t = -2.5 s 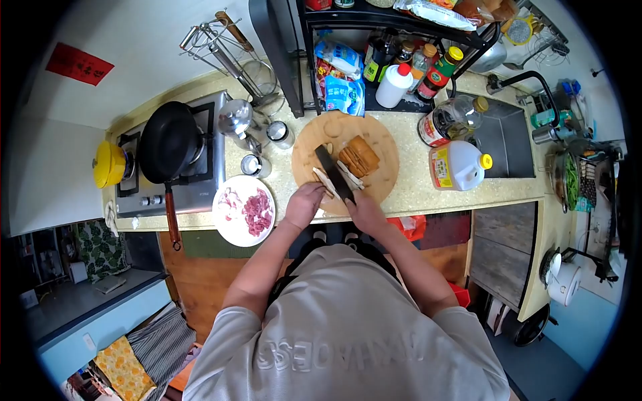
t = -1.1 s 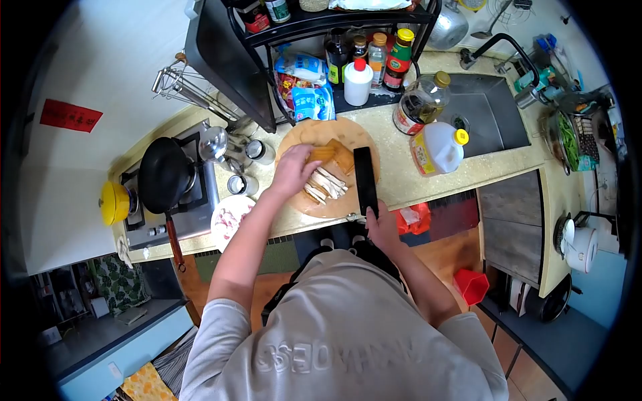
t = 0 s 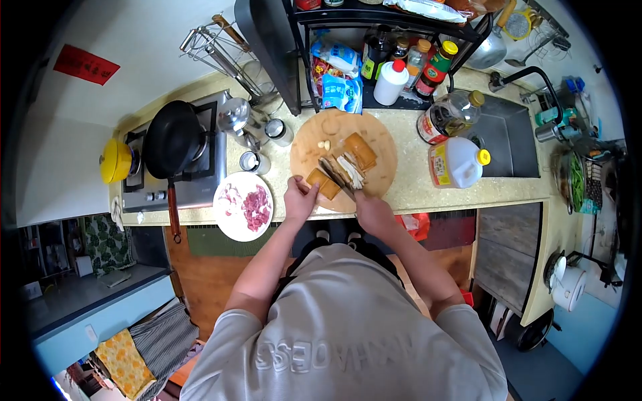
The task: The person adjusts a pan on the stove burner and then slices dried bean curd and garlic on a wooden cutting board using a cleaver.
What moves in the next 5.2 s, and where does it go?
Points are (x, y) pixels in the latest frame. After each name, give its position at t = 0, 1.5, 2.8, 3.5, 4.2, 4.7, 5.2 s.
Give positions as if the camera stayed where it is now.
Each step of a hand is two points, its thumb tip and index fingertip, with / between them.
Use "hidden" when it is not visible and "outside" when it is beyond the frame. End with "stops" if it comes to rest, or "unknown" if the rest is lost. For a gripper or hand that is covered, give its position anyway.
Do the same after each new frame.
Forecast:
cleaver with dark blade: (338, 178) (327, 179) (322, 176) stops
left hand: (315, 185)/(305, 183) (329, 194)/(324, 181) (327, 196)/(321, 182) (326, 197)/(320, 183) stops
right hand: (360, 203)/(361, 201) (351, 201)/(352, 198) (343, 198)/(344, 195) (347, 203)/(346, 199) (347, 202)/(346, 196) (339, 199)/(340, 196) (345, 200)/(345, 195)

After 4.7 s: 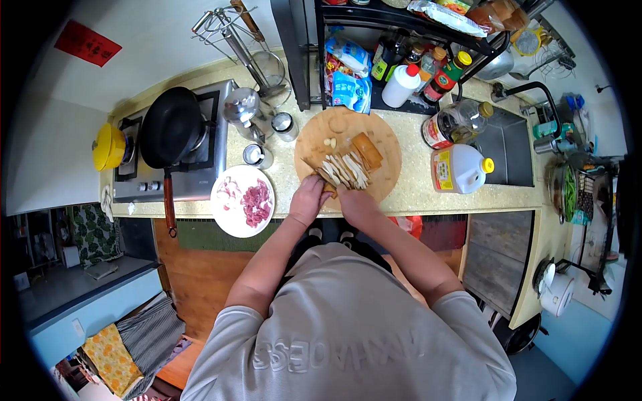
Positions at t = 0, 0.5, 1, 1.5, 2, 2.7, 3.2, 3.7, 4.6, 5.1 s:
cleaver with dark blade: (323, 174) (325, 173) (325, 177) (328, 173) (325, 179) (323, 179) (326, 174) (323, 179) (351, 156) (355, 155)
left hand: (330, 195)/(324, 181) (329, 196)/(323, 184) (330, 195)/(322, 183) (326, 197)/(321, 185) (320, 196)/(325, 188) (319, 194)/(323, 189) (321, 195)/(323, 189) (319, 195)/(323, 189) (318, 187)/(323, 180) (329, 160)/(329, 153)
right hand: (344, 198)/(344, 195) (350, 200)/(350, 195) (349, 205)/(348, 200) (351, 199)/(351, 195) (351, 206)/(349, 200) (350, 206)/(348, 202) (351, 202)/(350, 198) (349, 205)/(348, 202) (357, 182)/(362, 185) (355, 180)/(354, 178)

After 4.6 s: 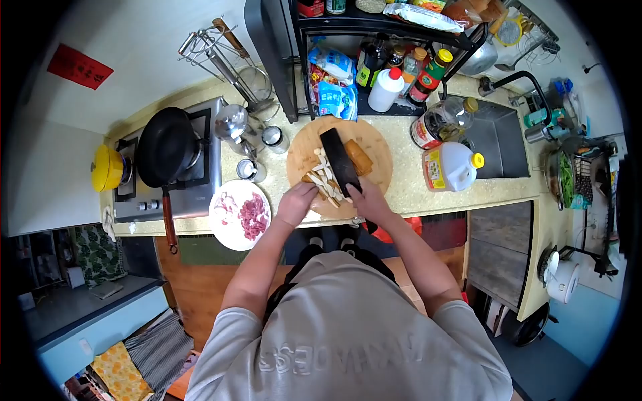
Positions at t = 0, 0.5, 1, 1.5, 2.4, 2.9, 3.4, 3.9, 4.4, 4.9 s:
cleaver with dark blade: (341, 163) (344, 163) (390, 163) (396, 186) (316, 199) (341, 189) (353, 174) (344, 184) (345, 188) (343, 192)
brown dried bean curd block: (357, 158) (357, 158) (359, 164) (356, 157) (276, 184) (305, 171) (310, 169) (313, 183) (316, 193) (319, 192)
brown dried bean curd block: (362, 155) (362, 155) (364, 163) (361, 158) (269, 189) (298, 176) (303, 173) (306, 187) (298, 174) (299, 155)
pile of pale bean curd strips: (326, 180) (333, 181) (352, 182) (352, 182) (335, 178) (343, 170) (352, 158) stops
left hand: (311, 196)/(316, 189) (320, 170)/(320, 162) (355, 159)/(368, 156) (347, 159)/(362, 146) (292, 191)/(284, 185) (319, 180)/(313, 174) (326, 174)/(318, 170) (319, 192)/(308, 189) (308, 177)/(295, 173) (322, 202)/(314, 171)
right hand: (348, 188)/(354, 191) (345, 187)/(345, 186) (404, 185)/(376, 183) (406, 203)/(386, 203) (339, 225)/(339, 220) (373, 206)/(370, 203) (389, 182)/(386, 180) (365, 205)/(367, 202) (364, 211)/(366, 208) (361, 217)/(363, 214)

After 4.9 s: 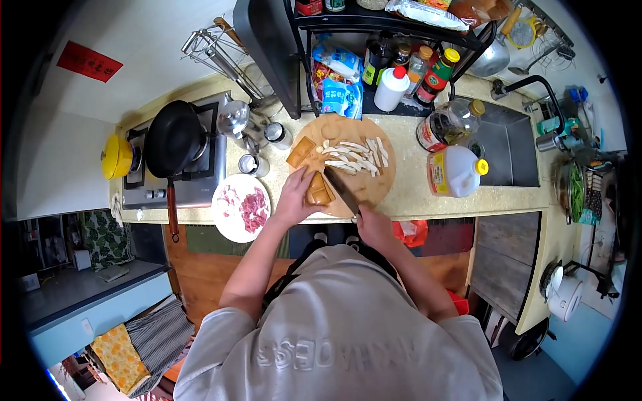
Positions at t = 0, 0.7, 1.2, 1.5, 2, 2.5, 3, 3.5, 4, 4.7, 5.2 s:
cleaver with dark blade: (342, 190) (338, 188) (330, 184) (327, 182) (326, 184) (329, 179) (324, 185) stops
left hand: (320, 200)/(313, 169) (327, 202)/(313, 177) (323, 197)/(321, 183) (323, 196)/(320, 183) (322, 196)/(319, 183) (322, 198)/(317, 185) (321, 197)/(317, 184) (321, 198)/(315, 187) (321, 198)/(315, 186) (320, 199)/(317, 192) (319, 200)/(316, 194)
right hand: (359, 217)/(362, 215) (359, 215)/(360, 214) (350, 212)/(350, 210) (347, 206)/(348, 204) (348, 209)/(349, 206) (348, 204)/(349, 201) (345, 211)/(345, 208) (348, 206)/(349, 204) (338, 208)/(340, 205) stops

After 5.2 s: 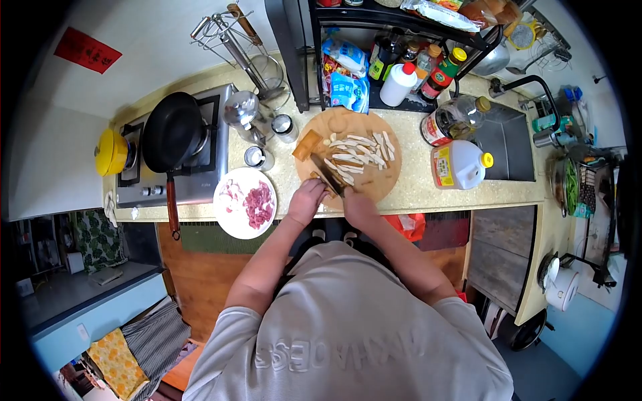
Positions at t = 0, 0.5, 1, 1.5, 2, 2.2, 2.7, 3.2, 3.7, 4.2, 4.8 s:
cleaver with dark blade: (328, 175) (325, 181) (325, 177) (320, 182) (331, 173) (334, 170) (358, 154) (342, 195) (344, 184) (334, 178) (327, 177)
brown dried bean curd block: (307, 144) (307, 144) (307, 144) (307, 144) (307, 144) (307, 144) (307, 143) (305, 153) (324, 180) (325, 185) (325, 185)
left hand: (327, 193)/(325, 187) (325, 194)/(324, 189) (325, 196)/(324, 189) (324, 196)/(323, 191) (329, 200)/(328, 188) (334, 193)/(334, 183) (314, 167)/(310, 154) (312, 165)/(297, 155) (325, 193)/(316, 184) (323, 186)/(319, 176) (323, 186)/(317, 177)
right hand: (349, 200)/(349, 198) (346, 206)/(346, 203) (347, 202)/(347, 199) (341, 207)/(342, 205) (349, 196)/(353, 193) (351, 191)/(356, 187) (361, 178)/(364, 181) (359, 218)/(365, 214) (366, 205)/(369, 201) (359, 201)/(358, 199) (353, 200)/(354, 198)

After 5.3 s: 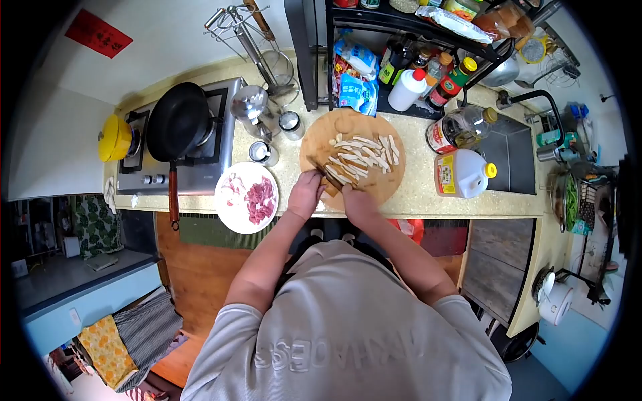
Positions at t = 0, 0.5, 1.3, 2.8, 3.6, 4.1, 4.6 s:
cleaver with dark blade: (327, 174) (325, 177) (320, 174) (344, 160) (359, 153) (397, 166) (394, 188)
left hand: (325, 187)/(321, 176) (322, 188)/(318, 176) (322, 188)/(318, 181) (310, 156)/(327, 161) (338, 150)/(345, 150) (332, 137)/(338, 129) (331, 143)/(340, 133)
right hand: (349, 197)/(350, 195) (347, 199)/(348, 197) (344, 196)/(346, 193) (349, 178)/(346, 186) (361, 168)/(356, 173) (389, 184)/(387, 190) (388, 213)/(388, 213)

